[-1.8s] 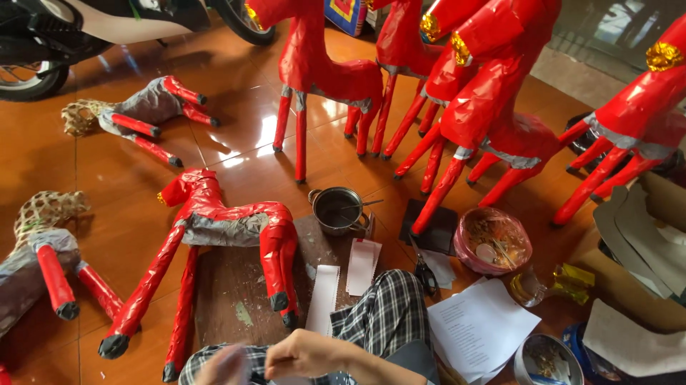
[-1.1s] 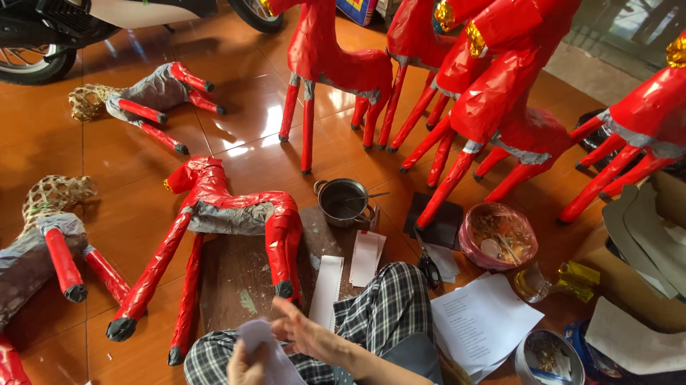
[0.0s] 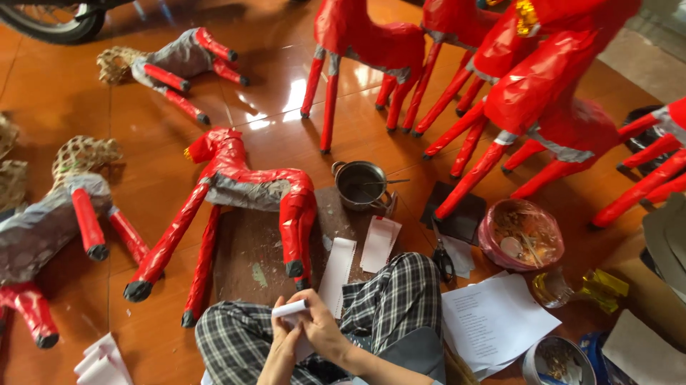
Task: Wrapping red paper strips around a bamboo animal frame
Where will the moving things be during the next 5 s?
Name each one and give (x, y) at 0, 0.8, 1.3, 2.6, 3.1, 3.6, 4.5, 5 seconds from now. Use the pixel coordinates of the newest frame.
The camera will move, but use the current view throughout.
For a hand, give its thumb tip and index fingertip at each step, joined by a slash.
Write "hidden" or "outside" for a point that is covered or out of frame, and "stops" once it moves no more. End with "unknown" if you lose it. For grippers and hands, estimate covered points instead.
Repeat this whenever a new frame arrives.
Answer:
red paper horse figure: (255, 187) (255, 187) (255, 187) (248, 252) (252, 252) (248, 255) (303, 250) (310, 266)
small rolled white paper: (292, 312) (279, 329) (238, 307) (275, 284) hidden hidden hidden hidden
left hand: (291, 313)/(282, 300) (292, 334)/(285, 321) (240, 313)/(232, 305) (273, 293)/(269, 281) (311, 275)/(311, 277) (310, 277)/(308, 274) (251, 311)/(233, 296) (152, 290)/(152, 283)
right hand: (299, 308)/(293, 302) (288, 326)/(281, 326) (309, 258)/(298, 247) (347, 273)/(346, 251) (351, 267)/(349, 247) (348, 270)/(342, 250) (390, 226)/(381, 217) (407, 228)/(397, 218)

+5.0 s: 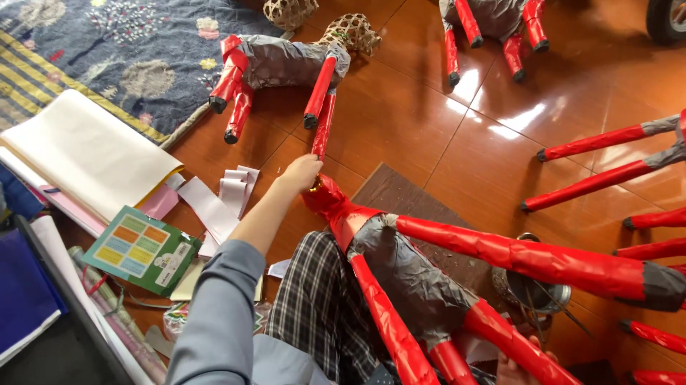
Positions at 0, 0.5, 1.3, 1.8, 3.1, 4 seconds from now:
red paper horse figure: (413, 278) (409, 274) (407, 271) (409, 270) (411, 152) (407, 152)
left hand: (314, 176)/(318, 171) (317, 173)/(327, 168) (309, 177)/(302, 160) (304, 172)/(303, 159) (364, 328)/(368, 322) (383, 338)/(383, 333)
right hand: (551, 377)/(551, 355) (554, 372)/(547, 350) (556, 366)/(545, 346) (545, 379)/(545, 345) (384, 255)/(392, 229) (451, 335)/(448, 337)

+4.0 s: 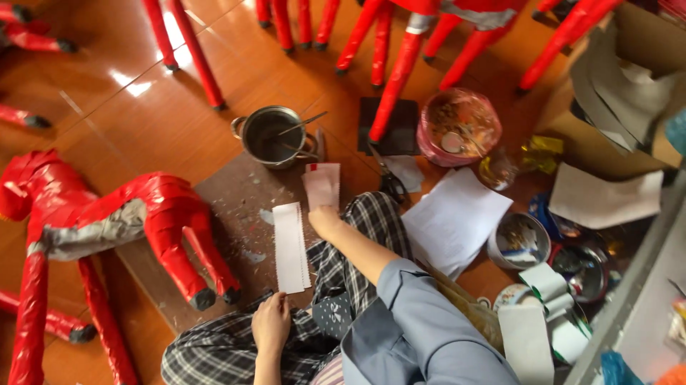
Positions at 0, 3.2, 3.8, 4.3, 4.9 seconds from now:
red paper strip with white back: hidden (282, 279) (252, 235) (256, 238) (262, 239)
stack of red-and-white paper strips: (322, 187) (306, 202) stops
thin glue stick: (274, 161) (274, 161) (269, 148) (256, 167) (240, 233)
left hand: (287, 300)/(285, 296) (274, 281)/(268, 266) (259, 244)/(241, 240) (256, 243)/(252, 245) (266, 250)/(270, 253)
right hand: (314, 217)/(317, 220) (209, 337)/(247, 326) (285, 168)/(278, 159) (277, 180)/(270, 179) (273, 243)/(261, 236)

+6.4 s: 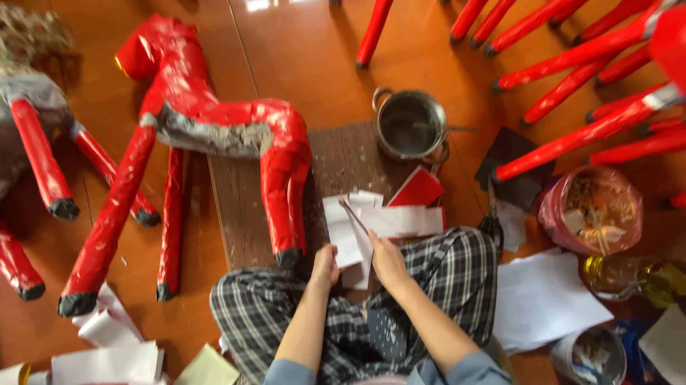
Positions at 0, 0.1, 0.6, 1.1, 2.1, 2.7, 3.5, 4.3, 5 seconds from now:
red paper horse figure: (220, 125) (220, 125) (220, 125) (220, 125) (216, 11) (320, 103) (326, 91) (325, 97) (332, 111)
red paper strip with white back: (342, 230) (342, 227) (344, 230) (359, 273) (422, 356) (381, 293) (343, 156) (345, 163) (356, 178)
thin glue stick: (356, 218) (358, 228) (415, 146) (430, 150) stops
left hand: (340, 247)/(337, 243) (338, 246)/(337, 242) (338, 242)/(343, 238) (331, 255)/(347, 265) (256, 230)/(192, 167) (331, 256)/(299, 206) (326, 140)/(317, 98) (306, 137)/(300, 102) (346, 148)/(340, 100)
right hand: (374, 252)/(366, 234) (375, 256)/(369, 242) (424, 180)/(417, 160) (367, 281)/(368, 282) (423, 345)/(423, 346) (393, 245)/(387, 241) (339, 96)/(358, 90) (370, 122)/(364, 86) (348, 202)/(335, 207)

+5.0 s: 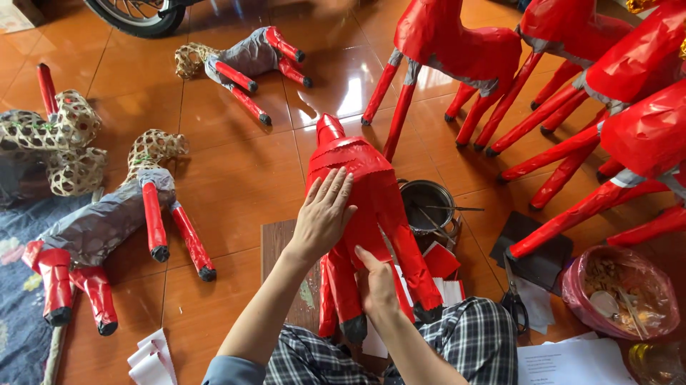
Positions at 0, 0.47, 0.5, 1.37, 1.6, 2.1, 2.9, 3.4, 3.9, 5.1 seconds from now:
red paper horse figure: (356, 192) (358, 189) (358, 189) (353, 184) (353, 184) (352, 185) (353, 185) (353, 184) (335, 165) (329, 173)
red paper strip with white back: (362, 227) (369, 228) (370, 227) (363, 221) (363, 223) (358, 214) (360, 209) (359, 207) (340, 182) (335, 190)
left hand: (355, 205)/(351, 175) (364, 202)/(362, 173) (364, 202)/(363, 173) (350, 226)/(315, 201) (348, 225)/(315, 200) (344, 225)/(315, 200) (354, 223)/(314, 199) (353, 224)/(313, 200) (335, 202)/(313, 195) (328, 215)/(301, 197)
right hand: (357, 246)/(349, 250) (362, 254)/(352, 267) (362, 254)/(353, 263) (361, 254)/(358, 246) (370, 274)/(365, 285) (375, 239)/(363, 227) (361, 222)/(362, 215) (356, 206)/(361, 197) (339, 199)/(344, 200) (327, 195)/(329, 187)

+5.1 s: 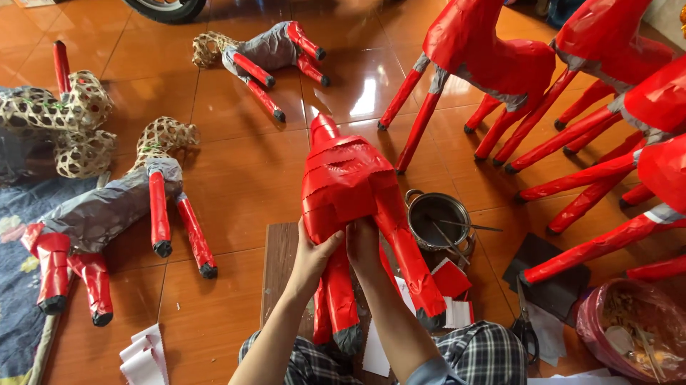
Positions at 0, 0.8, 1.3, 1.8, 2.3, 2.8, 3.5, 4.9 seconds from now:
red paper horse figure: (347, 184) (345, 185) (343, 186) (339, 186) (343, 187) (352, 183) (302, 146) (360, 203)
left hand: (345, 230)/(316, 208) (341, 236)/(293, 205) (343, 225)/(344, 228) (336, 229)/(338, 233) (339, 227)/(325, 182) (331, 307)/(325, 295) (294, 285)/(271, 269) (317, 314)/(290, 286)
right hand: (343, 207)/(347, 199) (389, 218)/(389, 213) (360, 218)/(366, 224) (374, 216)/(376, 220) (359, 221)/(360, 171) (355, 296)/(325, 279) (393, 325)/(403, 258) (398, 298)/(413, 281)

